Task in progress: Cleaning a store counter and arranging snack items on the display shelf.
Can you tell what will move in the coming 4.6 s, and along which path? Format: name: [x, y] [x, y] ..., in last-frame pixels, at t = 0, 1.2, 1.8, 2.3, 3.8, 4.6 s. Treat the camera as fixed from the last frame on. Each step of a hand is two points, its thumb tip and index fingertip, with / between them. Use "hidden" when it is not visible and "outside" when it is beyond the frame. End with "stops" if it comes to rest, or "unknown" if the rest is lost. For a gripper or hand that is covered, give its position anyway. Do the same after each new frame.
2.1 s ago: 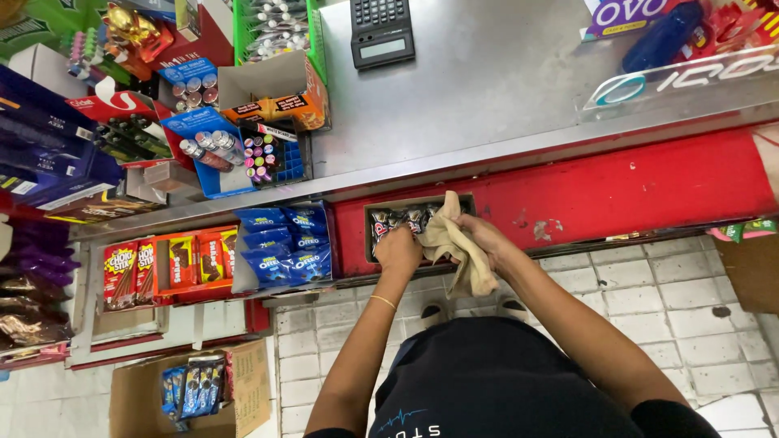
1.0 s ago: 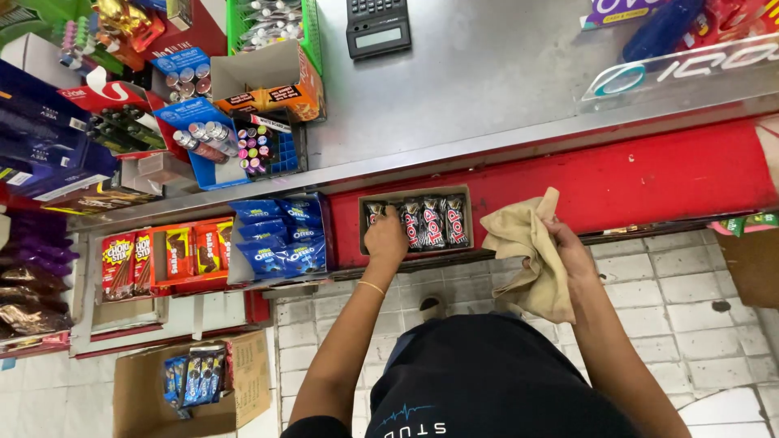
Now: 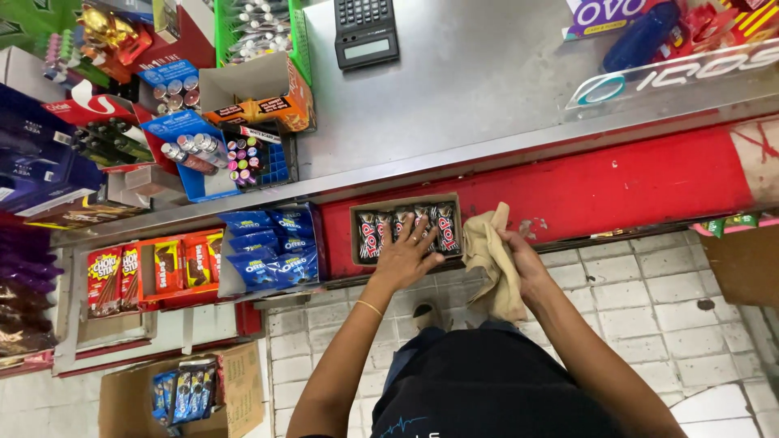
beige cleaning cloth: [491, 262] [491, 273] [462, 272] [526, 270] outside [750, 250]
box of Top chocolate bars: [405, 231] [392, 225] [397, 232] [476, 223] outside outside
left hand: [444, 256]/[434, 231] [378, 252]/[349, 225] [362, 254]/[351, 232] [422, 248]/[411, 218] [698, 200]/[661, 184] [697, 200]/[657, 185]
right hand: [502, 231]/[486, 238] [515, 253]/[505, 244] [485, 247]/[489, 240] [554, 249]/[562, 240] outside outside/[778, 227]

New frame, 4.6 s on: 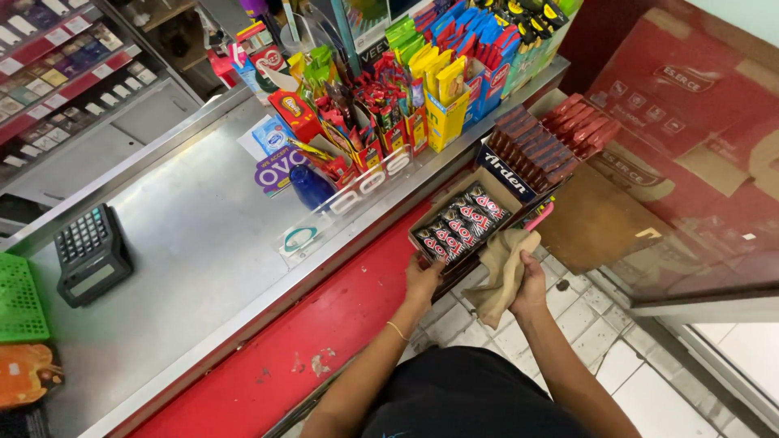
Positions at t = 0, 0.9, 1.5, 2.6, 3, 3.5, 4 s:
beige cleaning cloth: [502, 274] [409, 331] outside outside outside outside outside
box of Top chocolate bars: [464, 223] [493, 204] stops
left hand: [442, 258]/[419, 252] [358, 376]/[356, 372] outside outside outside outside outside
right hand: [525, 251]/[508, 244] [408, 276]/[380, 292] outside outside outside outside outside

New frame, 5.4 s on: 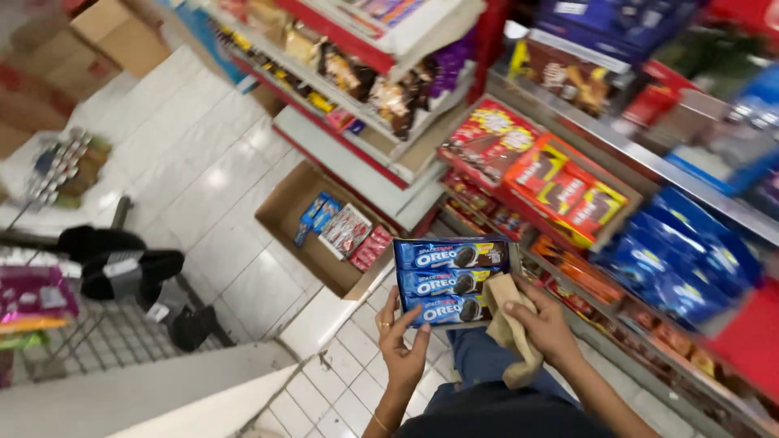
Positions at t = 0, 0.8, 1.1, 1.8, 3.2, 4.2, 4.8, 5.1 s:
beige cleaning cloth: [514, 326] outside outside outside outside outside outside outside
blue Oreo display box: [454, 282] outside outside outside outside stops
bunch of Oreo packs: [452, 282] outside outside outside stops
left hand: [429, 329]/[425, 309] outside outside outside outside outside outside outside
right hand: [511, 310]/[511, 281] outside outside outside outside outside outside outside

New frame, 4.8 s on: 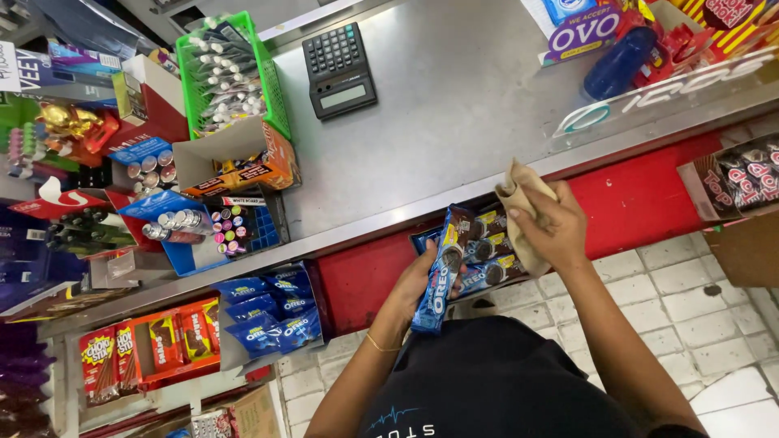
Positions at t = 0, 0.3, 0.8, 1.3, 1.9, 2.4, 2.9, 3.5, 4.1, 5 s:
beige cleaning cloth: [522, 213] [458, 232] [492, 233] [465, 292] [481, 264] [444, 298] [485, 343] [573, 302] [550, 282] [601, 273]
blue Oreo display box: [477, 252] [477, 252] [477, 252] [477, 252] [477, 252] [477, 252] [477, 252] [477, 252] [485, 255] [570, 236]
single Oreo pack: [443, 268] [438, 282] [443, 252] [423, 229] [433, 268] [410, 274] [383, 281] stops
bunch of Oreo packs: [480, 253] [480, 253] [480, 253] [480, 253] [480, 253] [480, 253] [480, 253] [480, 253] [486, 257] [562, 237]
left hand: [430, 236]/[456, 259] [435, 243]/[452, 260] [426, 227]/[446, 225] [399, 214]/[419, 205] [411, 236]/[447, 235] [381, 252]/[421, 249] [373, 255]/[375, 243] [405, 290]/[406, 259] [440, 269]/[423, 248] [488, 263]/[471, 240]
right hand: [508, 216]/[514, 194] [458, 256]/[446, 238] [483, 236]/[488, 213] [461, 312]/[443, 289] [466, 262]/[471, 230] [437, 317]/[423, 294] [474, 350]/[460, 331] [583, 285]/[581, 269] [554, 259]/[555, 246] [607, 252]/[608, 242]

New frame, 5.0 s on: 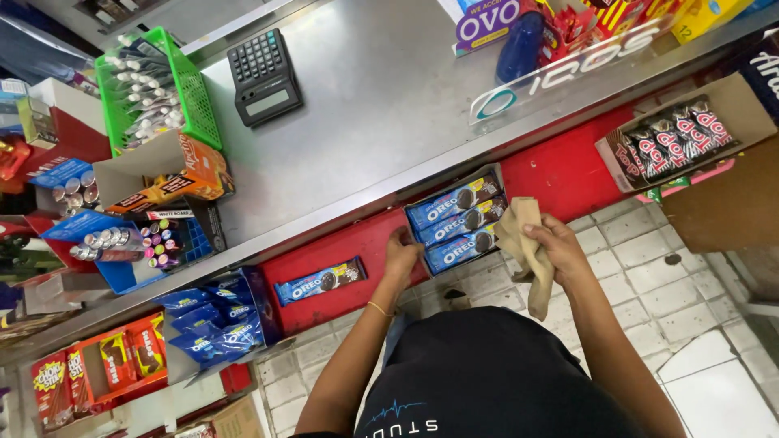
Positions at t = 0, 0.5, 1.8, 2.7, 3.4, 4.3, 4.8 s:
beige cleaning cloth: [526, 249] [516, 254] hidden [494, 245] [520, 230] [598, 293] [561, 290]
blue Oreo display box: [460, 221] [459, 228] [414, 241] [398, 219] [320, 253] [533, 203] [472, 221]
bunch of Oreo packs: [460, 223] [461, 227] hidden [446, 219] [414, 245] stops
left hand: [424, 251]/[410, 230] [427, 258]/[413, 232] [480, 298]/[453, 229] [410, 270]/[396, 228] [277, 296]/[251, 269] [498, 227]/[479, 193] [429, 257]/[409, 217]
right hand: [529, 229]/[531, 219] [531, 227]/[536, 222] [425, 244]/[420, 238] [463, 207]/[462, 201] [488, 209]/[491, 201] [633, 284]/[619, 258] [576, 275]/[558, 242]

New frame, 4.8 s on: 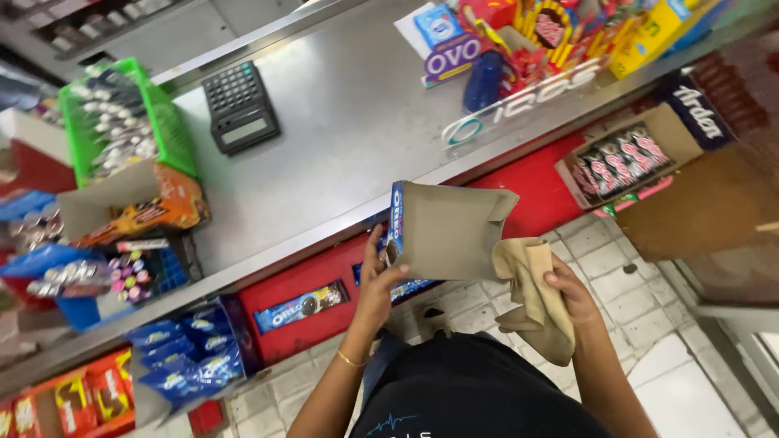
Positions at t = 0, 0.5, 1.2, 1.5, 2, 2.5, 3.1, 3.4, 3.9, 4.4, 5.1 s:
beige cleaning cloth: [536, 297] [435, 326] [400, 362] [406, 368] [401, 370] [399, 367] [408, 370] [400, 369] [356, 410] [403, 407] outside
blue Oreo display box: [448, 231] [304, 320] [322, 348] [326, 349] [324, 355] [324, 353] [334, 348] [328, 350] [307, 366] [299, 387] [346, 354]
left hand: [409, 270]/[388, 234] [327, 395]/[278, 362] [308, 404]/[314, 394] [308, 414]/[319, 404] [307, 417]/[317, 408] [306, 411]/[313, 400] [306, 393]/[306, 380] [300, 392]/[303, 380] [278, 404]/[289, 371] outside/[249, 389] [311, 405]/[285, 370]
right hand: [548, 281]/[529, 252] [455, 288]/[404, 268] [408, 325]/[386, 328] [402, 329]/[381, 332] [396, 332]/[379, 336] [393, 333]/[377, 336] [402, 331]/[387, 331] [398, 334]/[384, 334] [355, 420]/[337, 374] outside outside/[463, 394]

